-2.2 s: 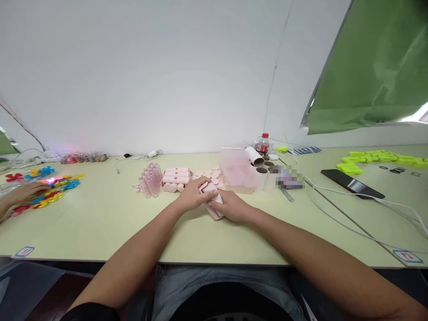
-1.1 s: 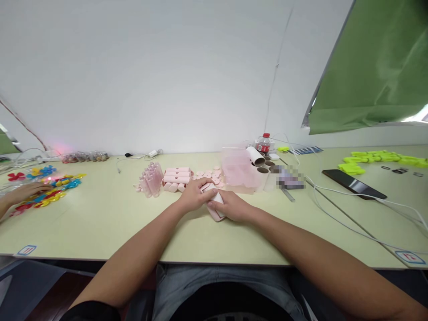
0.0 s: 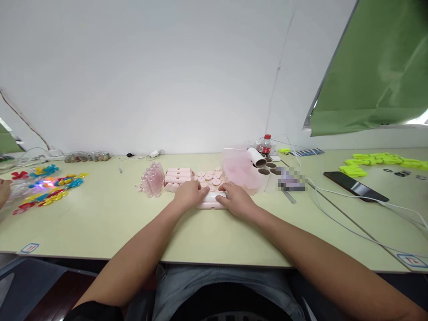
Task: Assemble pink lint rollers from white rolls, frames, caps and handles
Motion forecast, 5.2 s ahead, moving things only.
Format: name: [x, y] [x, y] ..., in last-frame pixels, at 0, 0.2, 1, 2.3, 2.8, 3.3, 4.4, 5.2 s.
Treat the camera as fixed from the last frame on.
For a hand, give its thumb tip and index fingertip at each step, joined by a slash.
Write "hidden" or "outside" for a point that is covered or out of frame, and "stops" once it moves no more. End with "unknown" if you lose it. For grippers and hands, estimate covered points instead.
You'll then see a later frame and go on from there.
translucent pink handle: hidden hidden hidden [120, 189] [211, 190] [209, 195] [210, 190] [211, 191]
left hand: [208, 187]/[200, 195] [197, 177]/[194, 182] [153, 178]/[149, 184] [124, 187]/[118, 189] [211, 178]/[198, 184] [209, 180]/[199, 191] [211, 185]/[202, 190] [211, 186]/[203, 191]
right hand: [218, 196]/[218, 193] [218, 194]/[217, 189] [216, 196]/[215, 197] [218, 193]/[219, 192] [212, 199]/[213, 197] stops

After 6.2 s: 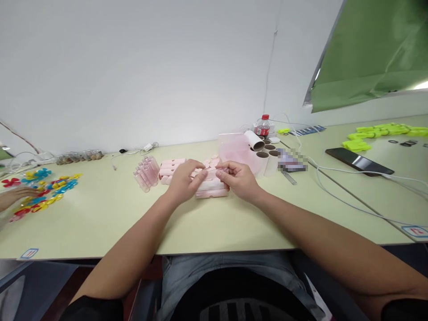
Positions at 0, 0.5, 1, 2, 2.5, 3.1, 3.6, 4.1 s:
pink roller frame with white roll: [211, 188] [206, 189] [216, 178] [227, 163] [225, 166] [223, 166] [223, 166] [199, 147]
translucent pink handle: [210, 169] [204, 169] [200, 165] [209, 172] [209, 174] [209, 174] [209, 175] [207, 177]
left hand: [206, 172]/[204, 171] [204, 173]/[203, 164] [199, 172]/[201, 165] [211, 177]/[210, 169] [210, 179]/[210, 172] [210, 179]/[210, 172] [212, 179]/[211, 172] [201, 167]/[210, 166]
right hand: [217, 171]/[215, 170] [211, 196]/[202, 186] [213, 186]/[212, 167] [225, 163]/[228, 151] [222, 169]/[226, 153] [221, 170]/[224, 152] [223, 166]/[223, 151] [213, 181]/[210, 164]

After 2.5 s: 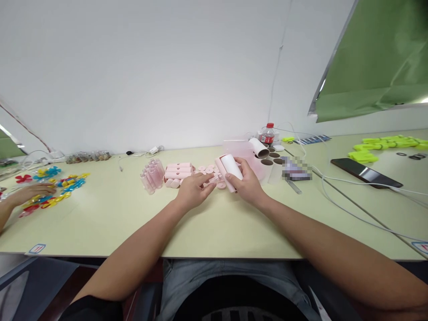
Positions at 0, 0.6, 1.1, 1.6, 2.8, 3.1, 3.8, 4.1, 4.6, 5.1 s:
pink roller frame with white roll: [229, 172] [228, 172] [228, 172] [205, 153] [218, 153] [219, 154] [208, 152] [217, 158] [215, 154] [205, 149]
left hand: [214, 184]/[214, 177] [215, 184]/[215, 177] [216, 184]/[215, 177] [207, 172]/[215, 171] [214, 178]/[218, 178] [217, 181]/[218, 178] [216, 177]/[213, 179] [220, 183]/[217, 183] [217, 180]/[215, 179] [210, 174]/[208, 176]
right hand: [226, 175]/[230, 159] [225, 176]/[229, 158] [228, 172]/[228, 157] [218, 186]/[215, 169] [214, 190]/[212, 182] [214, 191]/[212, 183] [225, 183]/[222, 179] [224, 187]/[218, 165] [220, 190]/[213, 176] [241, 154]/[236, 149]

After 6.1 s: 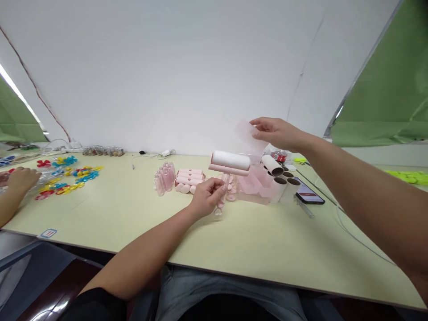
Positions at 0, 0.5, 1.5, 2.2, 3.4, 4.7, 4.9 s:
pink roller frame with white roll: [230, 163] [238, 169] [213, 155] [184, 148] [192, 156] stops
translucent pink handle: [223, 194] [225, 194] [212, 182] [197, 152] [196, 139] [190, 140] [190, 140]
translucent pink roller cover: [251, 137] [241, 153] [214, 149] [184, 145] [192, 157] stops
left hand: [227, 187]/[224, 190] [229, 191]/[227, 193] [213, 171]/[211, 178] [207, 175]/[203, 175] [235, 223]/[233, 226] [230, 217]/[232, 219] [229, 216]/[230, 218]
right hand: [252, 137]/[246, 129] [247, 151]/[235, 141] [207, 195]/[216, 206] [193, 145]/[191, 147] [188, 151]/[191, 150] [196, 172]/[189, 166] [241, 168]/[237, 164]

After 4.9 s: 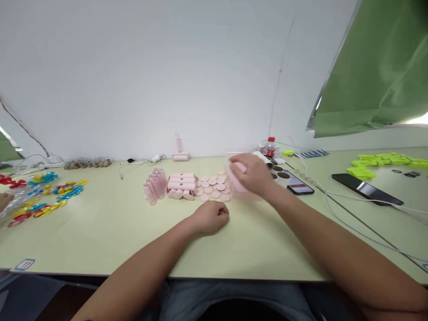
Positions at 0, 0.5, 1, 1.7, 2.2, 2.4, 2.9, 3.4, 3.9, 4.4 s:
white roll with cardboard core: [263, 160] [261, 161] [265, 151] [198, 183] [203, 186] [205, 186] [210, 188] [219, 194] stops
round pink end cap: hidden hidden hidden hidden hidden [222, 201] [226, 192] [229, 183] [227, 185] [226, 188]
left hand: [226, 218]/[227, 220] [224, 212]/[223, 216] [225, 211]/[223, 214] [202, 176]/[197, 176] [209, 181]/[203, 176] [211, 182]/[204, 177] [217, 187]/[211, 180] [230, 202]/[228, 189] stops
right hand: [232, 168]/[228, 164] [255, 166]/[269, 168] [263, 159]/[270, 160] [213, 215]/[210, 202] [220, 211]/[221, 209] [222, 209]/[221, 209] [226, 196]/[224, 193] [230, 189]/[235, 190] [229, 189]/[228, 186] [228, 191]/[226, 187]

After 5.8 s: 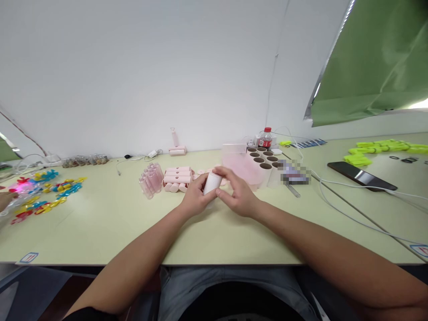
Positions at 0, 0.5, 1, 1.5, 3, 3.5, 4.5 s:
white roll with cardboard core: [212, 185] [194, 176] [206, 187] [207, 179] [204, 177] stops
round pink end cap: [216, 174] [189, 163] [194, 177] [191, 179] stops
round pink end cap: hidden hidden hidden [220, 197] [223, 176] [222, 175] [222, 173]
left hand: [221, 189]/[218, 179] [199, 170]/[187, 159] [198, 170]/[190, 177] [195, 169]/[196, 178] [194, 169]/[196, 175] stops
right hand: [220, 188]/[219, 166] [210, 202]/[205, 186] [214, 202]/[215, 198] [219, 200]/[223, 200] [221, 181]/[225, 176] [220, 181]/[224, 177] [223, 179]/[225, 181]

